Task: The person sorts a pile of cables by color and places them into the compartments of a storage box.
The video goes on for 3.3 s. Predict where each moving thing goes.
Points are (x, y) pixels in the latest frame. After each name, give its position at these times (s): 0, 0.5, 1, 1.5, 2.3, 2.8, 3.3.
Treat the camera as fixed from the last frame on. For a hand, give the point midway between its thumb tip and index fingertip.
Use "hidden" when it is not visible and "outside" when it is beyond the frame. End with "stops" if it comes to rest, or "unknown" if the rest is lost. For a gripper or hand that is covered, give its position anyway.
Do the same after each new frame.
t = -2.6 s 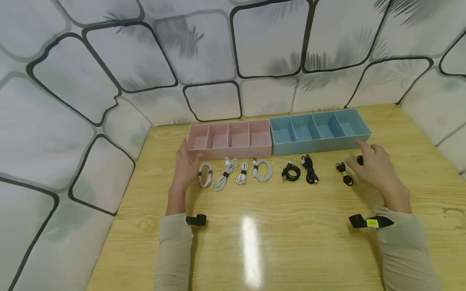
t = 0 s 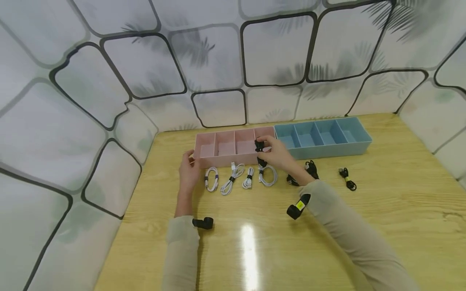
black bundled cable: (261, 153) (239, 150) (225, 148) (218, 145) (213, 146) stops
right hand: (256, 147) (236, 143) (222, 141) (216, 138) (212, 139) stops

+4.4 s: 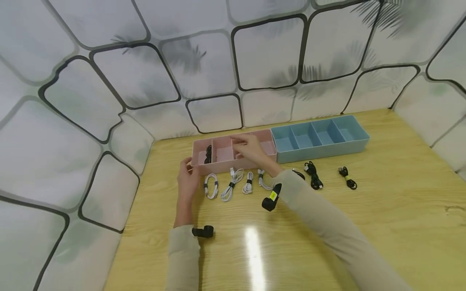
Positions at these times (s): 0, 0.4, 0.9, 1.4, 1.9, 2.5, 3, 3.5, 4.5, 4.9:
black cable with yellow tie: (347, 178) (347, 178) (347, 178) (347, 178) (349, 177) (343, 174) (330, 165) (301, 155) (255, 154) (241, 155)
right hand: (231, 141) (253, 140) (292, 145) (326, 151) (339, 175) (337, 170) (325, 160) (298, 149) (252, 148) (239, 148)

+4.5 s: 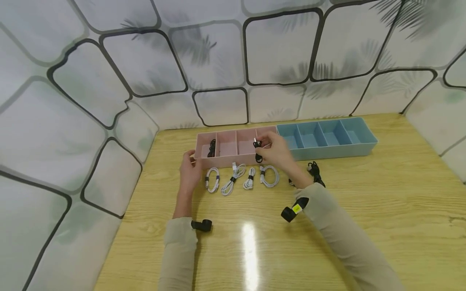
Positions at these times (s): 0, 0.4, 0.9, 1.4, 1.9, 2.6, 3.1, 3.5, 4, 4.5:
black cable with yellow tie: (258, 151) (244, 151) (238, 146) (235, 145) (233, 146) (229, 149) stops
right hand: (256, 144) (243, 144) (237, 140) (235, 139) (235, 139) (238, 137) (249, 135) (269, 139) (287, 156) (310, 171)

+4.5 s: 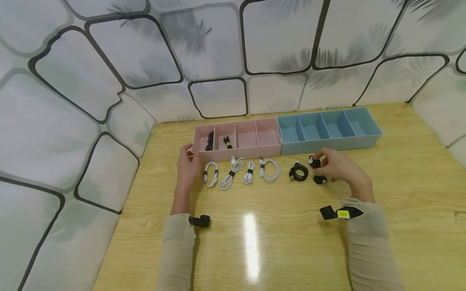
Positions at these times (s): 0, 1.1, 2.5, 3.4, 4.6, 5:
thick black bundled cable: (317, 170) (315, 167) (255, 133) (252, 133) (249, 139) (249, 139)
right hand: (312, 166) (313, 162) (258, 128) (254, 128) (270, 125) (292, 134)

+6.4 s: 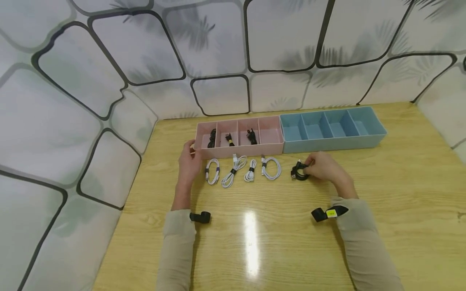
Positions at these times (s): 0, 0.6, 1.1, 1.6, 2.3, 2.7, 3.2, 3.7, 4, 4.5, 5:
black coiled cable: (300, 171) (295, 163) (293, 141) (286, 132) (271, 141) stops
right hand: (304, 169) (300, 159) (299, 140) (292, 131) (289, 133) (289, 136) (289, 142) (283, 155) (279, 160) (275, 166) (280, 169)

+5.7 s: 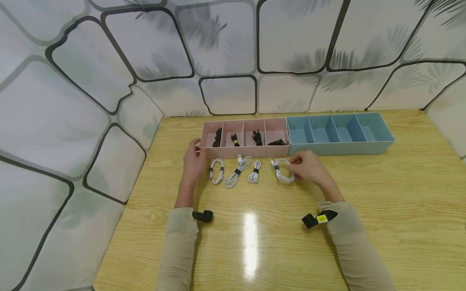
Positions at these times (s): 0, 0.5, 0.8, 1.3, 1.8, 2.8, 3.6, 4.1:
white coiled cable: (284, 170) (306, 141) (311, 139) (306, 137) (294, 136) stops
small white bundled cable: (255, 171) (255, 171) (255, 171) (255, 171) (255, 171) (255, 171) (260, 172) (268, 166)
right hand: (289, 166) (313, 143) (319, 140) (315, 138) (314, 139) (253, 178) (261, 184) (268, 175)

